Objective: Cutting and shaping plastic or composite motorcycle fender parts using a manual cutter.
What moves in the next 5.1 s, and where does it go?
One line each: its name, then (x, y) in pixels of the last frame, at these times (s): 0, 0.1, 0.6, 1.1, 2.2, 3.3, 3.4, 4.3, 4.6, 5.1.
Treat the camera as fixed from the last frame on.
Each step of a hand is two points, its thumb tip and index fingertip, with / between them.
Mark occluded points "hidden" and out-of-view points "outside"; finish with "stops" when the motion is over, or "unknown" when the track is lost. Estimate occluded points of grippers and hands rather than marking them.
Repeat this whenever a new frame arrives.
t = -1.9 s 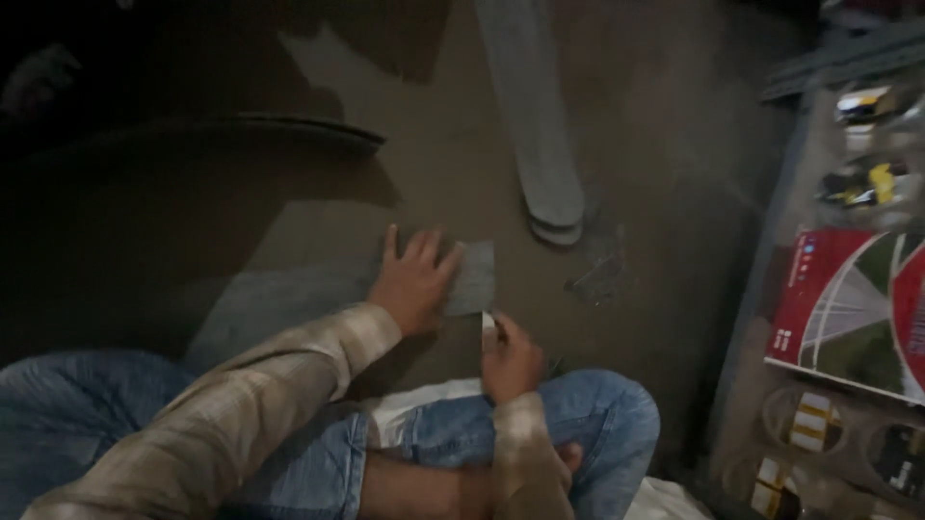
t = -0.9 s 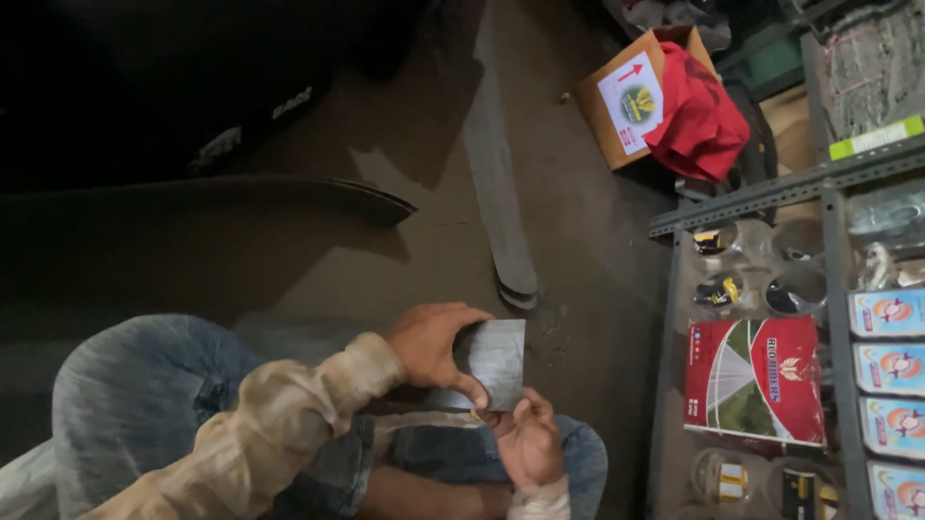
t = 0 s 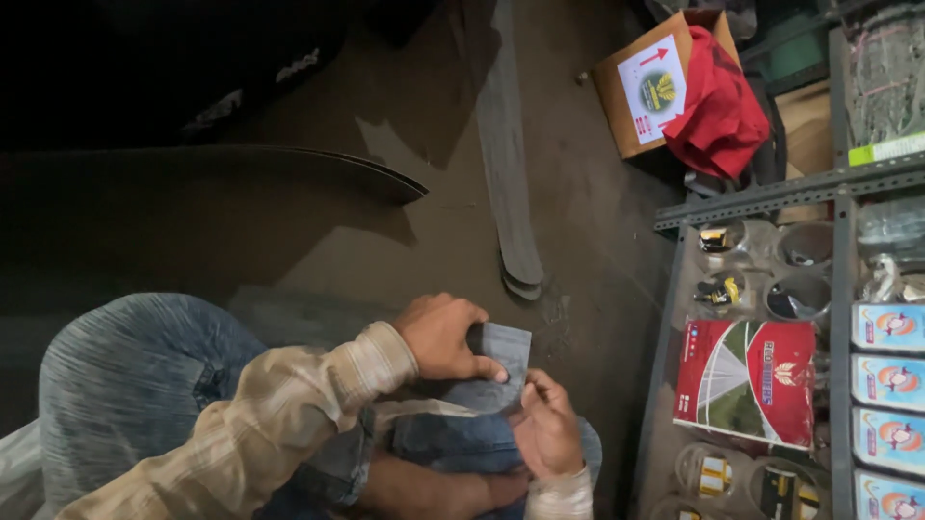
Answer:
long grey plastic strip: (500, 354) (494, 348) (470, 392) (474, 395) (476, 387) (450, 399) (447, 398) (457, 383) (483, 358) (488, 341)
left hand: (499, 380)/(473, 338) (502, 379)/(485, 343) (494, 391)/(487, 361) (488, 385)/(483, 355) (479, 368)/(478, 346) (474, 368)/(477, 358) (477, 368)/(477, 356) (484, 353)/(483, 347) (487, 335)/(480, 327) (487, 349)/(480, 342)
right hand: (527, 379)/(511, 374) (519, 382)/(506, 379) (496, 392)/(479, 373) (516, 379)/(497, 378) (528, 357)/(523, 351) (490, 366)/(497, 351) (493, 366)/(505, 343) (496, 366)/(514, 362) (508, 354)/(535, 349) (491, 358)/(513, 338)

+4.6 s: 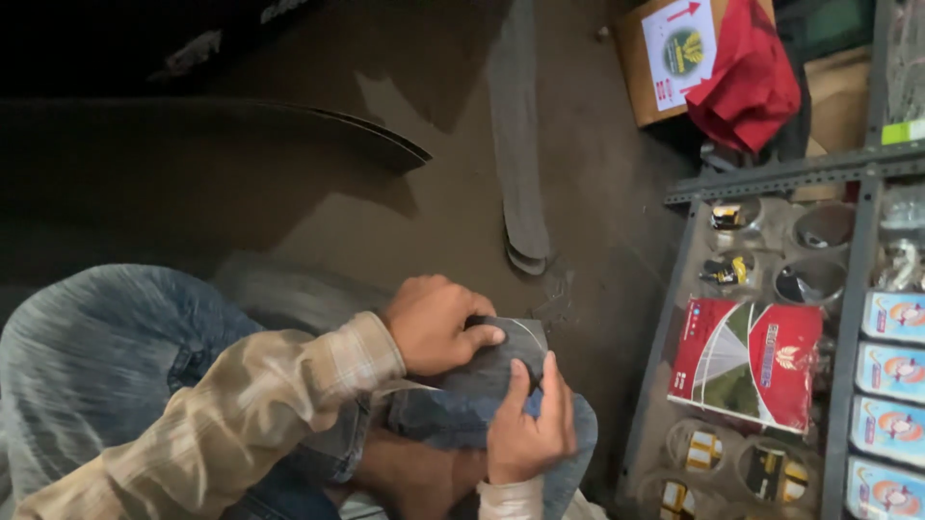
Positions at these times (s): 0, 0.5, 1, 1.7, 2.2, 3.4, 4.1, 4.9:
long grey plastic strip: (491, 361) (498, 344) (489, 347) (506, 335) (508, 337) (475, 371) (321, 301) (305, 297)
left hand: (498, 338)/(490, 327) (497, 354)/(489, 345) (497, 348)/(495, 337) (510, 338)/(499, 333) (504, 338)/(500, 329) (490, 352)/(484, 332) (473, 342)/(467, 324) (482, 340)/(472, 329)
right hand: (519, 358)/(549, 354) (500, 361)/(526, 342) (513, 354)/(519, 348) (509, 347)/(537, 339) (515, 348)/(534, 342) (524, 347)/(528, 336) (513, 342)/(522, 325) (530, 320)/(512, 323)

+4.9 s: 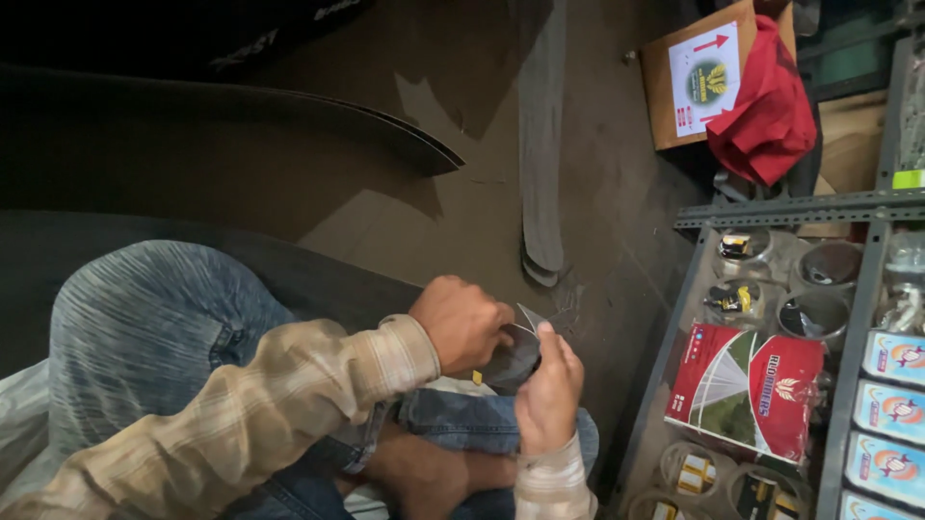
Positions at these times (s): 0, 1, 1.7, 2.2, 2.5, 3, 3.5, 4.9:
long grey plastic strip: (332, 286) (327, 283) (323, 261) (320, 261) (330, 257) (343, 258) (337, 257) (330, 284)
left hand: (505, 343)/(495, 331) (488, 347)/(489, 328) (506, 318)/(487, 311) (509, 314)/(491, 304) (518, 302)/(495, 293) (519, 286)/(490, 273) (539, 294)/(515, 277) (431, 317)/(462, 286)
right hand: (551, 327)/(533, 328) (538, 351)/(538, 346) (545, 316)/(526, 312) (552, 311)/(524, 310) (554, 313)/(532, 305) (553, 307)/(527, 297) (500, 318)/(495, 310) (465, 328)/(471, 324)

